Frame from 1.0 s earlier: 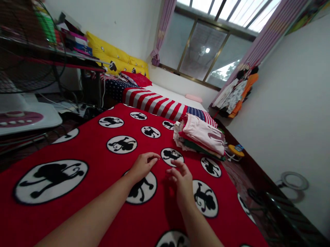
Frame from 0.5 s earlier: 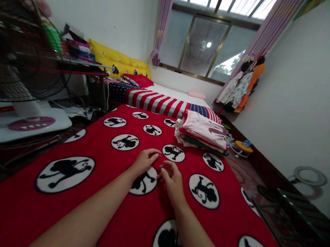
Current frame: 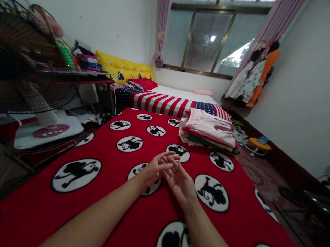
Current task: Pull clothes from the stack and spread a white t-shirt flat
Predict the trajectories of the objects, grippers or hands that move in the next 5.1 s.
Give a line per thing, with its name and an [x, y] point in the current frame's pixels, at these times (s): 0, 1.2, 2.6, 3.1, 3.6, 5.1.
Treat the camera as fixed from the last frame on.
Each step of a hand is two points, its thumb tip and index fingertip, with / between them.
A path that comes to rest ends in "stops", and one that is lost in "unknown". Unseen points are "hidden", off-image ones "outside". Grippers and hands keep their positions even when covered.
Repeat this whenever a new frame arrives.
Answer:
pale pink printed shirt: [209, 127] [209, 127] [213, 126] [190, 128] [159, 130] [146, 136]
magenta shirt: hidden hidden hidden [218, 132] [218, 132] [170, 169]
left hand: [174, 167]/[175, 154] [182, 171]/[176, 174] [203, 130]/[200, 129] unknown
right hand: [179, 161]/[171, 158] [172, 166]/[169, 166] [172, 163]/[172, 161] [166, 168]/[164, 167] [164, 169]/[162, 168] [191, 164]/[194, 160]

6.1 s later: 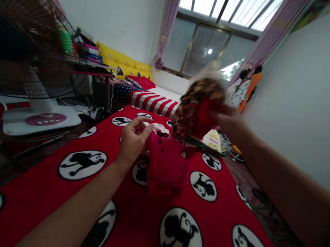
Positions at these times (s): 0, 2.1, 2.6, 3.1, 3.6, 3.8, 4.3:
pale pink printed shirt: [159, 128] [159, 128] hidden hidden hidden [122, 139] [122, 139]
magenta shirt: [166, 165] hidden hidden hidden [155, 167] [155, 172] [156, 140]
red and leopard-print garment: [199, 110] [157, 182] [157, 161] [156, 147] [156, 136] [158, 134] [157, 124]
cream garment with yellow pattern: [213, 141] [163, 140] [149, 136] [138, 133] [128, 130] [125, 126] [125, 126]
left hand: [154, 128]/[153, 123] [155, 169]/[163, 167] unknown
right hand: [216, 108]/[215, 108] [165, 170]/[166, 170] [188, 164]/[190, 161] [186, 162]/[188, 161] [185, 163]/[186, 161] [185, 163]/[186, 162] [183, 164]/[183, 162]

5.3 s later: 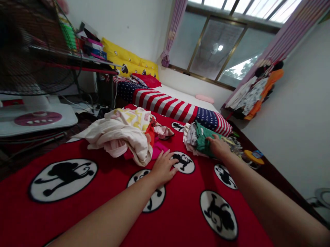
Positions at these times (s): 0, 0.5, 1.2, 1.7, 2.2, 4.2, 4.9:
green printed t-shirt: [211, 141] [211, 160] [208, 220] stops
light gray garment: hidden hidden [212, 141] [228, 145] [212, 186] [108, 180] [108, 180]
orange and navy striped sweater: hidden hidden hidden hidden [218, 150] [181, 201] [173, 202]
white t-shirt with pink print: hidden hidden hidden hidden hidden [235, 164] [207, 144]
left hand: [177, 169]/[179, 162] [170, 152]/[171, 145] [175, 155]/[177, 151] [174, 157]/[177, 155] [171, 152]/[172, 148] [185, 134]/[186, 127] [173, 181]/[176, 178]

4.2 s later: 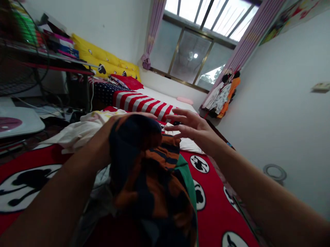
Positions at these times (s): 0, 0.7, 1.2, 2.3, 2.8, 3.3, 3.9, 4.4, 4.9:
orange and navy striped sweater: [150, 172] [153, 188] [131, 210] stops
white t-shirt with pink print: [190, 145] [183, 138] [151, 139] [147, 141] [145, 143] [132, 157] [125, 159] [120, 162] [120, 162]
white t-shirt with blue logo: hidden hidden hidden [180, 139] [174, 152] [162, 175] [174, 180] stops
left hand: [154, 126]/[157, 122] [153, 171]/[155, 168] [139, 119]/[137, 106] [146, 132]/[153, 122] [143, 133]/[153, 126] [144, 133]/[149, 118] [152, 158]/[156, 159] [153, 157]/[155, 158] unknown
right hand: [179, 131]/[173, 118] [194, 150]/[195, 149] [178, 123]/[179, 128] [188, 138]/[184, 136] unknown

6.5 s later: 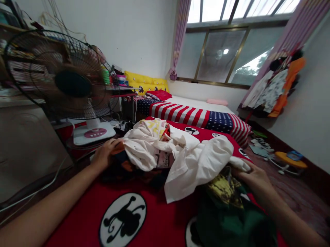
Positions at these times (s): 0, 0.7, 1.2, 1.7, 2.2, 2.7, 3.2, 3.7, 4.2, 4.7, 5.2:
green printed t-shirt: [229, 202] [223, 199] [211, 200] [200, 101] [172, 138] [172, 141] [176, 142] [173, 119] [174, 130] stops
orange and navy striped sweater: [129, 170] [111, 161] stops
white t-shirt with pink print: [150, 152] [149, 161] [156, 158] [156, 158] [156, 158] [156, 158] [156, 158] [156, 158] [156, 158] [156, 158] [173, 160]
white t-shirt with blue logo: [183, 175] [180, 174] [179, 175] [184, 74] [143, 125] [150, 127] [154, 123] [151, 123] [149, 125] [151, 129] [151, 129]
plain white garment: [209, 156] [202, 154] [184, 149] [211, 47] [155, 119] [160, 119] [165, 118] [163, 117] [161, 116] [167, 118] [167, 118]
left hand: [120, 149]/[124, 141] [149, 133]/[153, 127] [160, 145]/[157, 133] [152, 133]/[146, 123] [156, 136]/[157, 129] [155, 138]/[155, 127] [169, 146]/[170, 126] [168, 113]/[163, 105] [166, 126]/[167, 120] [159, 158]/[159, 145] [155, 159]/[155, 153]
right hand: [228, 170]/[228, 161] [221, 160]/[223, 149] [191, 161]/[197, 149] [203, 65]/[210, 65] [154, 141]/[156, 128] [197, 171]/[196, 167] [198, 170]/[194, 172] [197, 171]/[194, 172] stops

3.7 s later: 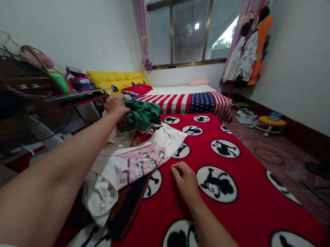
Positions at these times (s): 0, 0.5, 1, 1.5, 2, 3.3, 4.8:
green printed t-shirt: [140, 115] [146, 126] [139, 129] stops
orange and navy striped sweater: [128, 206] [128, 206] [128, 206] [128, 206] [128, 206] [70, 176] [66, 185]
white t-shirt with pink print: [140, 163] [140, 163] [140, 163] [131, 169] [196, 164] [197, 151] [166, 177]
white t-shirt with blue logo: [114, 127] [113, 129] [104, 136] stops
plain white garment: [124, 116] [123, 115] [114, 118] stops
left hand: [131, 109]/[125, 101] [135, 125]/[136, 117] [126, 167]/[127, 151] [121, 170]/[122, 162] [175, 198]/[178, 174] [113, 140]/[112, 138] [155, 165]/[157, 162]
right hand: [174, 168]/[171, 170] [174, 169]/[170, 171] [174, 170]/[171, 172] [173, 171]/[171, 171] [207, 163]/[208, 152] [198, 161]/[207, 151] [185, 166]/[185, 168]

